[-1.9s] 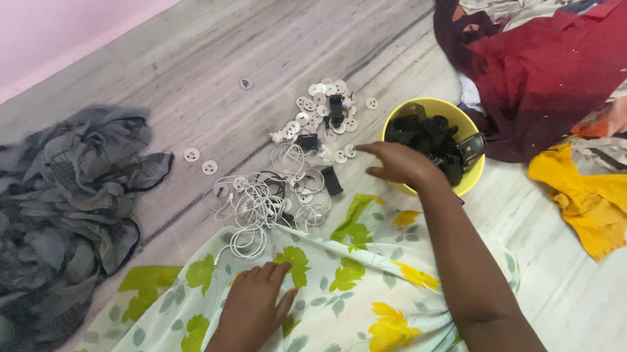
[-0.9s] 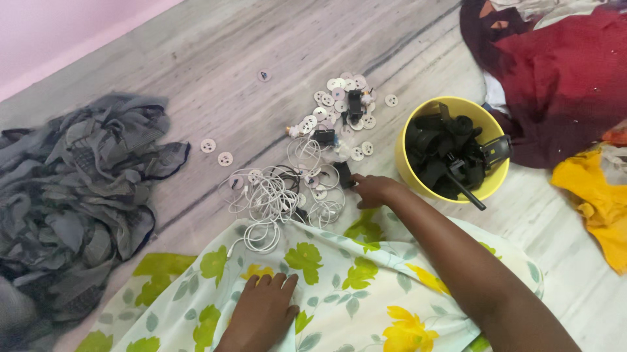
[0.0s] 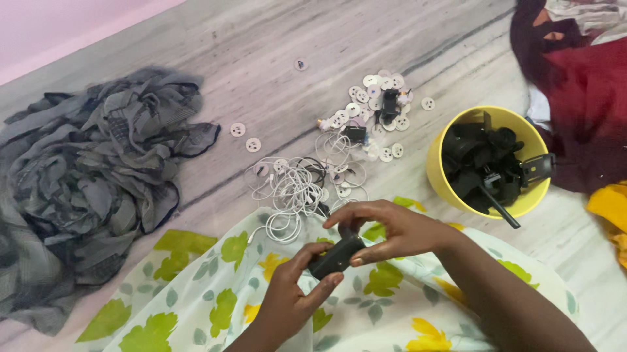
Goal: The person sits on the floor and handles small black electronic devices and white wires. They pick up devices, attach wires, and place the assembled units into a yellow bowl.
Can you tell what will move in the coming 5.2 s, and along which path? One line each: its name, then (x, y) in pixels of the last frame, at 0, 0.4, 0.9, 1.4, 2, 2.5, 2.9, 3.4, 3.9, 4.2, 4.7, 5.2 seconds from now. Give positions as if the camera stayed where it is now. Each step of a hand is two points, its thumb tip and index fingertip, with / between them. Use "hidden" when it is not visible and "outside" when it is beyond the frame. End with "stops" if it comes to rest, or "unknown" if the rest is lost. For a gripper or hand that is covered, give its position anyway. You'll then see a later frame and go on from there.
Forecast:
black plastic phone clamp: (336, 257) (413, 211) (497, 164) hidden hidden hidden hidden hidden hidden hidden hidden hidden
black phone clamp with screw knob: (390, 105) (390, 105) (390, 105) (390, 105) (390, 110) (464, 99) (570, 132) (604, 123) outside (607, 118) (574, 128) (336, 261)
left hand: (338, 280)/(328, 253) (325, 270)/(311, 226) (317, 269)/(310, 233) (321, 306)/(331, 275) (309, 311)/(316, 275) (310, 304)/(316, 268) (310, 306)/(315, 268) (308, 308)/(313, 270) (310, 310)/(315, 270) (310, 310)/(315, 270) (309, 311)/(314, 272) (347, 289)/(341, 266)
right hand: (355, 265)/(334, 233) (430, 232)/(434, 202) (542, 116)/(549, 122) (404, 175)/(403, 169) (389, 133)/(390, 118) (474, 103)/(475, 97) (623, 125)/(576, 115) (585, 114)/outside outside (601, 130)/outside (626, 121)/(621, 93) (357, 243)/(323, 231)

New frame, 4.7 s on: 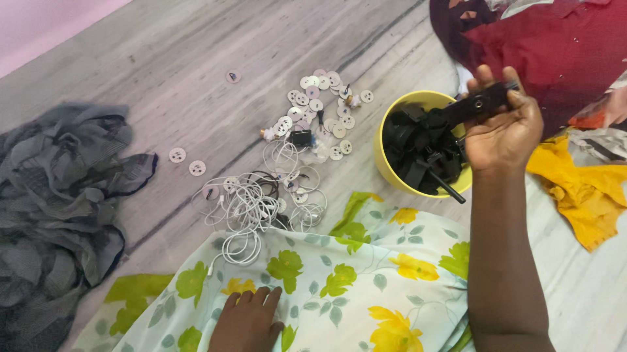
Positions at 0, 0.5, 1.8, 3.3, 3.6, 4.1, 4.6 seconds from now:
black phone clamp with screw knob: (478, 104) (277, 281) (263, 315) (266, 329) (268, 325) stops
left hand: (277, 328)/(276, 286) (303, 301)/(296, 277) (251, 288)/(271, 325) (272, 333)/outside (275, 332)/outside (279, 333)/outside (290, 340)/outside
right hand: (517, 91)/(509, 66) (298, 258)/(263, 251) (303, 304)/(293, 271) (310, 310)/(317, 291) (311, 302)/(318, 287) (311, 303)/(317, 284) (310, 294)/(319, 283)

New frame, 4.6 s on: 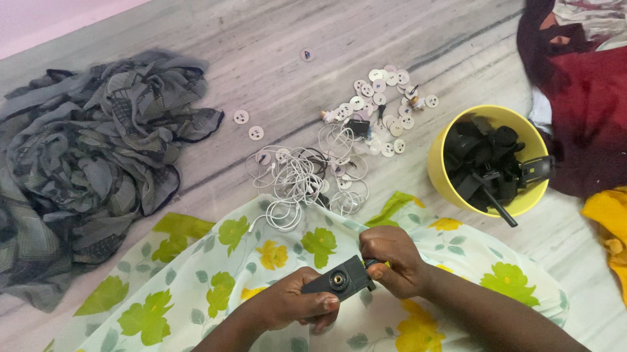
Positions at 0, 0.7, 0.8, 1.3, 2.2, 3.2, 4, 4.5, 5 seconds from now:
black phone clamp with screw knob: (340, 281) (340, 249) (340, 249) (344, 254) (337, 256) (335, 252) (331, 248) stops
left hand: (339, 307)/(324, 322) (344, 261)/(322, 263) (342, 258)/(325, 260) (339, 272)/(336, 241) (324, 244)/(326, 274) (346, 269)/(314, 252) stops
right hand: (372, 269)/(376, 264) (351, 216)/(363, 239) (353, 213)/(364, 239) (349, 218)/(358, 249) (351, 229)/(364, 237) (351, 228)/(345, 226) (356, 222)/(363, 234) (362, 234)/(360, 224) (360, 213)/(361, 222)

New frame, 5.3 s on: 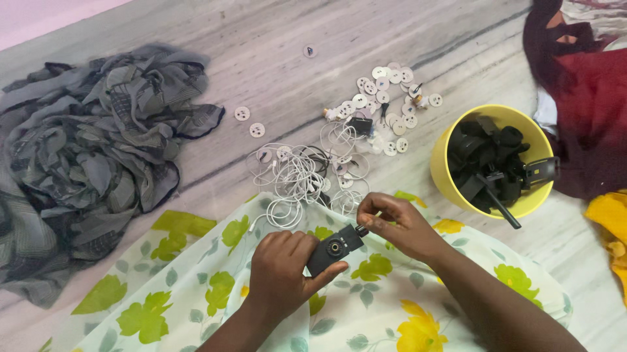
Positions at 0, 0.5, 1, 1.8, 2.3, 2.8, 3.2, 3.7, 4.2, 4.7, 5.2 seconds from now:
right hand: (364, 223)/(365, 227) (352, 227)/(356, 228) (369, 230)/(362, 220) (365, 238)/(363, 226) (366, 220)/(363, 219) (368, 236)/(366, 225) (375, 248)/(377, 230) (364, 232)/(372, 239) (369, 230)/(378, 233) (369, 233)/(375, 233) (374, 241)/(365, 228)

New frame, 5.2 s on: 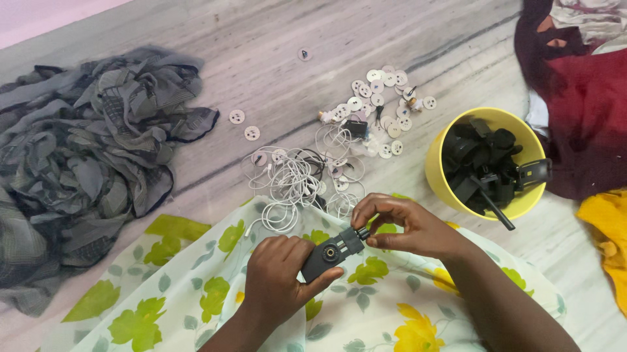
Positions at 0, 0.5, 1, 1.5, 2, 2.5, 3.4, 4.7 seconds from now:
black phone clamp with screw knob: (332, 254) (333, 256) (332, 253) (331, 255) (321, 261) (322, 260) (330, 266) (332, 234)
left hand: (343, 275)/(312, 257) (344, 277)/(314, 259) (342, 274)/(313, 255) (338, 273)/(313, 256) (301, 250)/(309, 281) (300, 246)/(306, 277) (313, 251)/(311, 289) (310, 244)/(319, 222)
right hand: (370, 242)/(361, 229) (362, 233)/(365, 237) (362, 231)/(364, 234) (354, 232)/(360, 233) (363, 271)/(366, 240) (360, 258)/(363, 240) (366, 277)/(367, 242) (363, 211)/(370, 225)

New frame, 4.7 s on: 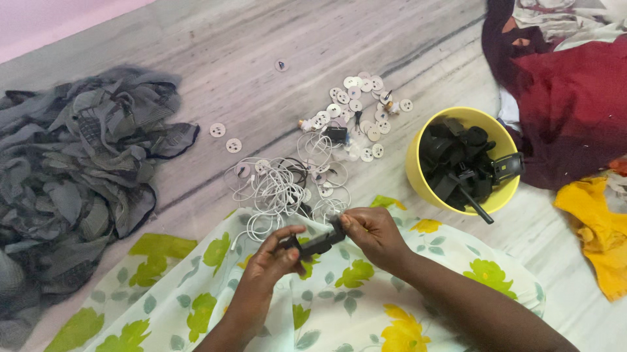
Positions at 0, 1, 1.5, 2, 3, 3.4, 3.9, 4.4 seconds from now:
black phone clamp with screw knob: (315, 243) (330, 248) (324, 229) (327, 237) (322, 242) (313, 241) (306, 233) (309, 238)
left hand: (294, 255)/(303, 233) (301, 263)/(305, 243) (307, 260)/(292, 228) (299, 260)/(303, 236) (288, 252)/(312, 261) (289, 257)/(301, 254) (279, 248)/(292, 247) (284, 249)/(295, 250)
right hand: (344, 218)/(352, 232) (353, 212)/(361, 234) (361, 204)/(364, 225) (357, 212)/(362, 227) (354, 224)/(351, 224) (376, 202)/(399, 164) (349, 222)/(342, 207) (350, 219)/(350, 218)

